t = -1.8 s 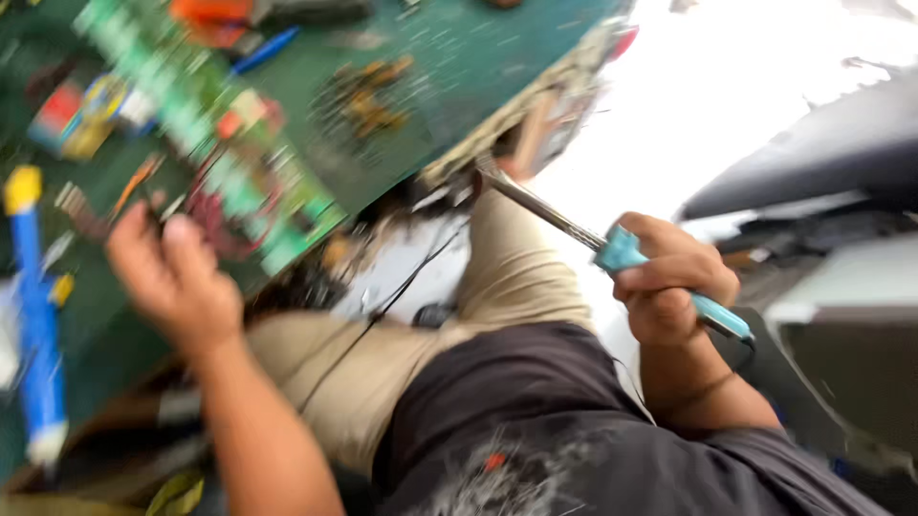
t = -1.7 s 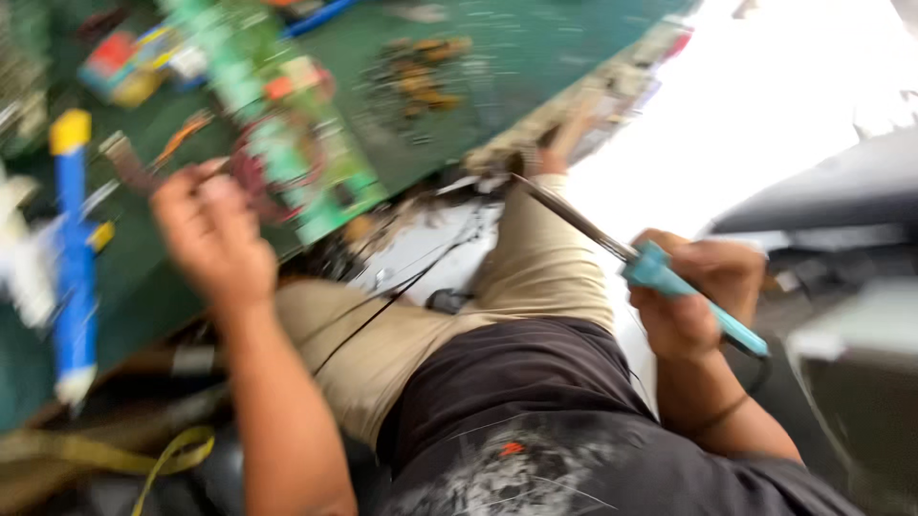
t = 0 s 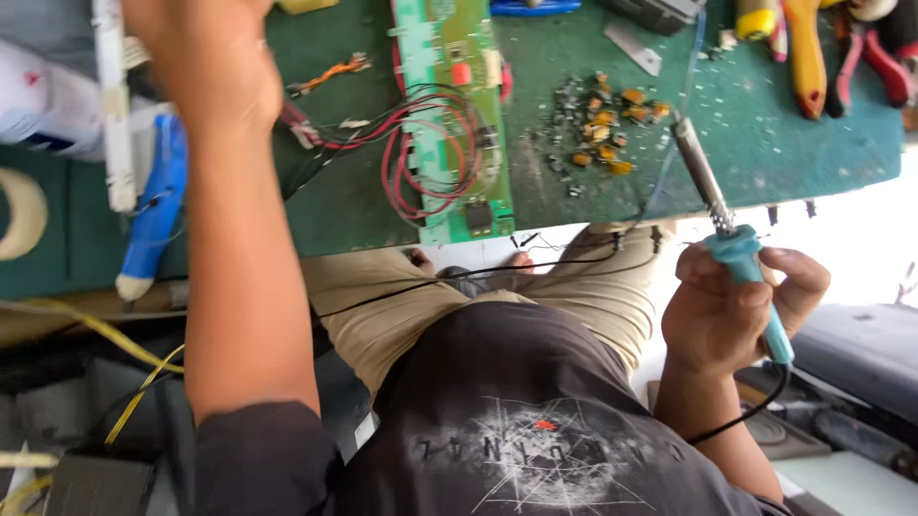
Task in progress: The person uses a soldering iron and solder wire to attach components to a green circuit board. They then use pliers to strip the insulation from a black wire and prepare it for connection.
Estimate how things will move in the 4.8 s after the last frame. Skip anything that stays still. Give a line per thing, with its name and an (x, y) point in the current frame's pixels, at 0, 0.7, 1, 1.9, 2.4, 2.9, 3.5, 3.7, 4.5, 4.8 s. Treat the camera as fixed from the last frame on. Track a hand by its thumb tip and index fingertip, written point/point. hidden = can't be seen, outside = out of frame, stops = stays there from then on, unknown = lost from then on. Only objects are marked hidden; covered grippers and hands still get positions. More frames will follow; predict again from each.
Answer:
teal-handled soldering iron: (736, 249) (565, 267) (582, 238) (547, 214) (771, 234) (618, 288) (590, 284) (588, 284) (586, 286) (577, 286)
blue and yellow solder wire spool: hidden (436, 302) (426, 292) (331, 203) (327, 265) (407, 264) (413, 268) stops
left hand: outside (496, 306)/(453, 290) (472, 294)/(459, 248) (405, 191)/(361, 161) (395, 240)/(362, 228) (451, 264)/(438, 236) (456, 259)/(440, 237) (457, 260)/(441, 238) (454, 264)/(441, 236) (458, 256)/(442, 234)
right hand: (754, 287)/(764, 264) (521, 315)/(562, 315) (540, 295)/(576, 282) (492, 256)/(528, 257) (796, 255)/(721, 252) (637, 308)/(649, 289) (605, 303)/(616, 285) (601, 309)/(611, 288) (600, 309)/(610, 288) (588, 308)/(602, 289)

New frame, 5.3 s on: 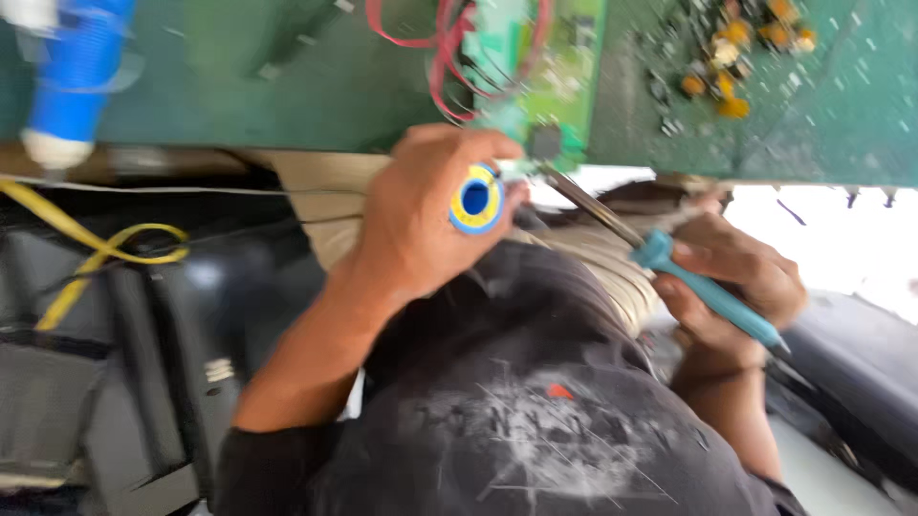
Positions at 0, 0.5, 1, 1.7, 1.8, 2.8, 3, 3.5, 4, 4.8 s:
teal-handled soldering iron: (653, 251) (714, 252) (738, 251) (685, 240) (692, 238) (683, 177) (687, 177) (670, 177) (673, 175) (701, 216)
blue and yellow solder wire spool: (476, 198) outside outside stops
black tweezers: (294, 46) (294, 46) (294, 46) (489, 176) (492, 176) (512, 156) (510, 159) (514, 155) (517, 152) (518, 148)
left hand: (520, 185)/(505, 153) outside (303, 36)/(292, 25) (453, 182)/(467, 164) (456, 183)/(470, 164) (458, 174)/(498, 143) (481, 168)/(500, 142) (479, 145)/(497, 150) (473, 154)/(497, 150) (459, 142)/(498, 150)
right hand: (659, 280)/(680, 255) (736, 286)/(755, 262) (758, 282)/(780, 261) (704, 272)/(727, 249) (715, 269)/(735, 247) (725, 201)/(723, 189) (724, 195)/(723, 188) (708, 198)/(705, 183) (711, 195)/(714, 183) (724, 246)/(742, 223)

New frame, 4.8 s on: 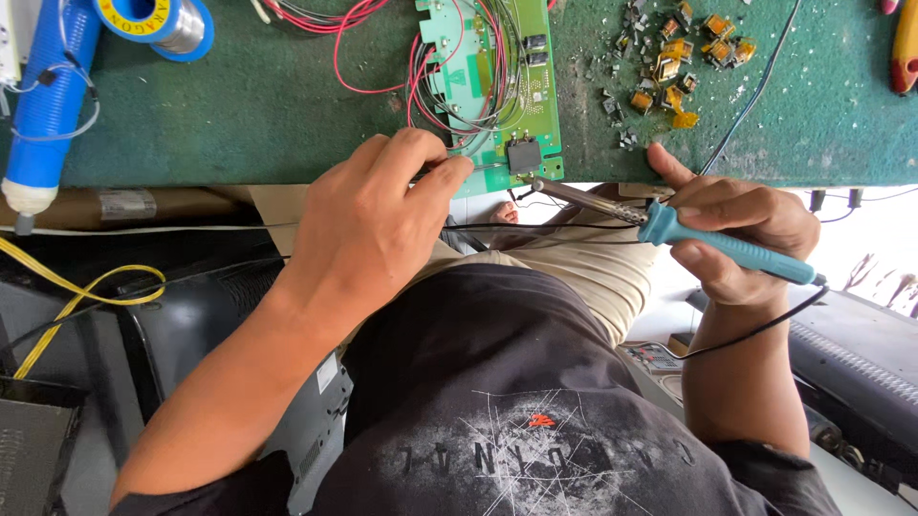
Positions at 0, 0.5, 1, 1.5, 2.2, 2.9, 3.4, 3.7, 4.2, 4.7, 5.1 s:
teal-handled soldering iron: (660, 222) (657, 221) (657, 221) (656, 223) (661, 219) (663, 215) (664, 210) (663, 209) (678, 209) stops
black tweezers: (473, 168) (476, 178) (487, 185) (490, 184) (490, 182) (492, 178) (493, 175) (491, 174) (505, 173) (514, 171) (517, 165)
left hand: (417, 166)/(454, 170) (432, 184)/(452, 189) (447, 197)/(467, 196) (458, 200)/(479, 182) (460, 193)/(478, 180) (448, 196)/(464, 186) (468, 186)/(479, 170) (468, 181)/(481, 169) (475, 187)/(491, 178) (472, 180)/(481, 200) (493, 181)/(497, 179)
right hand: (685, 249)/(699, 226) (680, 248)/(695, 226) (680, 246)/(694, 223) (681, 246)/(696, 224) (685, 242)/(701, 221) (687, 235)/(704, 215) (688, 230)/(704, 211) (688, 228)/(704, 210) (705, 227)/(719, 212) stops

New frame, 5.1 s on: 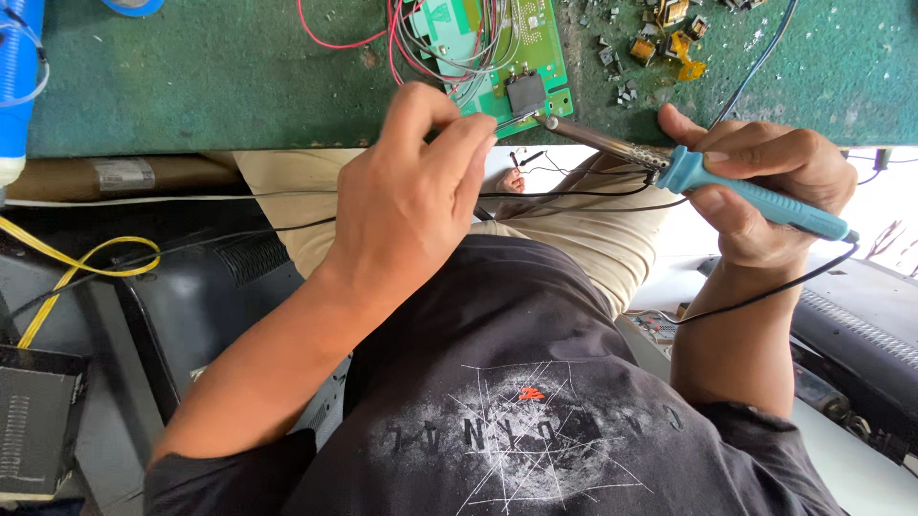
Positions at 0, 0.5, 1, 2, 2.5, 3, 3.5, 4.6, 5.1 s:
teal-handled soldering iron: (681, 169) (689, 166) (690, 171) (676, 180) (668, 186) (665, 182) (667, 182) (673, 173) (696, 171)
black tweezers: (502, 125) (499, 123) (497, 125) (498, 125) (496, 127) (484, 132) (493, 129) (495, 121) (494, 115)
left hand: (476, 143)/(480, 141) (476, 129)/(487, 122) (471, 127)/(484, 126) (470, 130)/(483, 129) (471, 129)/(483, 129) (458, 136)/(467, 132) (469, 134)/(472, 134) (463, 123)/(476, 123) (465, 121)/(477, 118)
right hand: (709, 189)/(724, 171) (717, 185)/(735, 169) (716, 189)/(736, 172) (699, 206)/(717, 186) (691, 213)/(711, 188) (687, 208)/(706, 184) (687, 209)/(706, 185) (696, 198)/(711, 178) (723, 197)/(739, 176)

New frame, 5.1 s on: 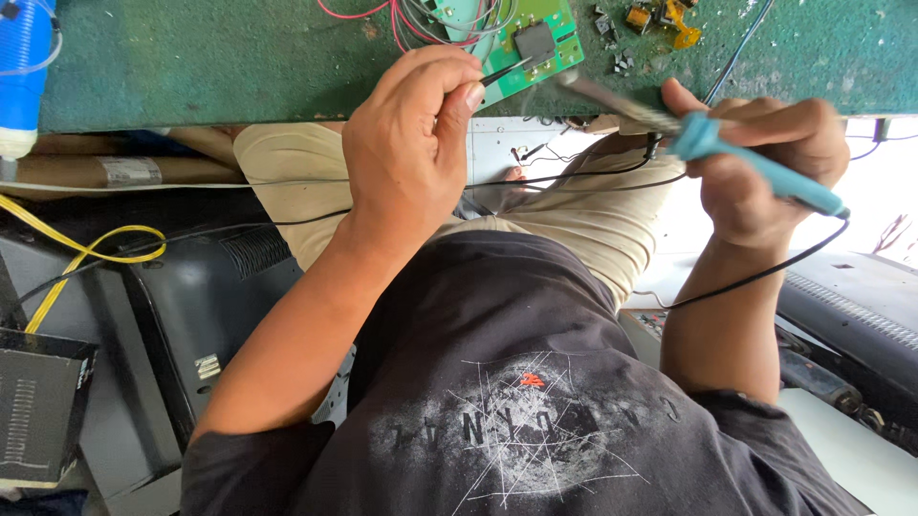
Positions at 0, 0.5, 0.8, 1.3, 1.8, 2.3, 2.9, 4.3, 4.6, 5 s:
teal-handled soldering iron: (694, 136) (782, 48) (688, 29) (854, 149) (878, 112) (903, 73) (746, 73) (632, 82) (627, 75) (624, 65)
black tweezers: (493, 77) (468, 90) (455, 97) (433, 109) (428, 88) (490, 102) (407, 8) (383, 97) (383, 100) (398, 103)
green circuit board with red and black wires: (491, 14) outside (451, 26) stops
left hand: (465, 83)/(476, 83) (499, 117)/(459, 58) (478, 107)/(479, 132) (460, 152)/(477, 142) (423, 68)/(424, 19) (497, 149)/(491, 81) (398, 45)/outside (340, 96)/(362, 95) (345, 101)/(365, 102) (348, 103)/(379, 108)
right hand: (722, 159)/(738, 140) (828, 114)/(813, 77) (744, 86)/(717, 53) (898, 243)/(892, 159) outside/(907, 106) (878, 116)/outside (802, 69)/(797, 61) (677, 80)/(671, 52) (667, 75)/(668, 49) (662, 66)/(662, 30)

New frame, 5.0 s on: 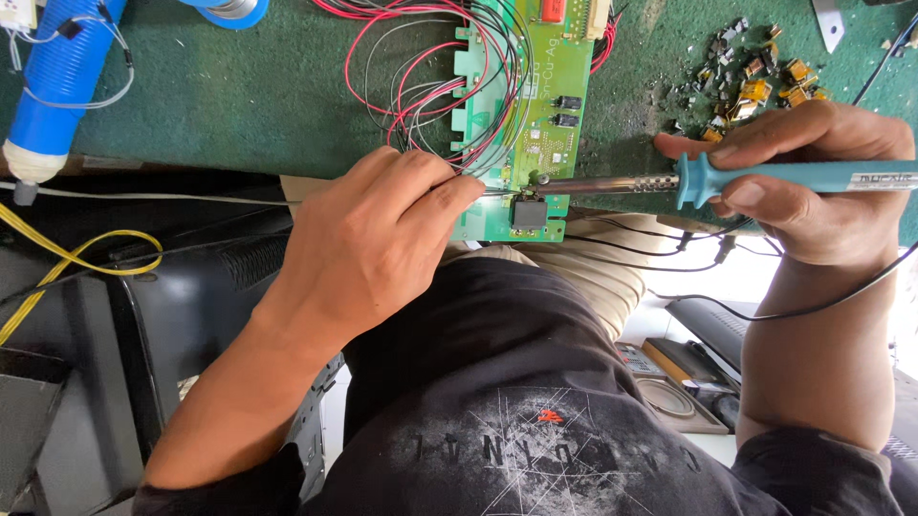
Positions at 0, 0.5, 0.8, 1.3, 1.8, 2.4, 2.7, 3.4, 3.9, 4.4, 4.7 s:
teal-handled soldering iron: (696, 181) (697, 175) (700, 172) (702, 167) (702, 166) (734, 167) (725, 171) stops
black tweezers: (491, 192) (491, 195) (498, 196) (502, 195) (517, 197) (522, 194) (516, 194) (512, 197) (513, 196) (515, 201) (522, 197)
left hand: (441, 184)/(470, 193) (459, 198)/(472, 189) (464, 200)/(483, 190) (459, 198)/(488, 192) (480, 201)/(474, 232) (484, 192)/(467, 236) (482, 208)/(481, 215) (479, 205)/(495, 197) (477, 206)/(496, 193) (490, 215)/(502, 198) (475, 205)/(490, 215)
right hand: (735, 194)/(737, 158) (735, 183)/(738, 150) (733, 177)/(735, 147) (736, 165)/(742, 143) (731, 166)/(741, 137) (779, 164)/(781, 140) (761, 170)/(766, 147) (750, 170)/(756, 145) stops

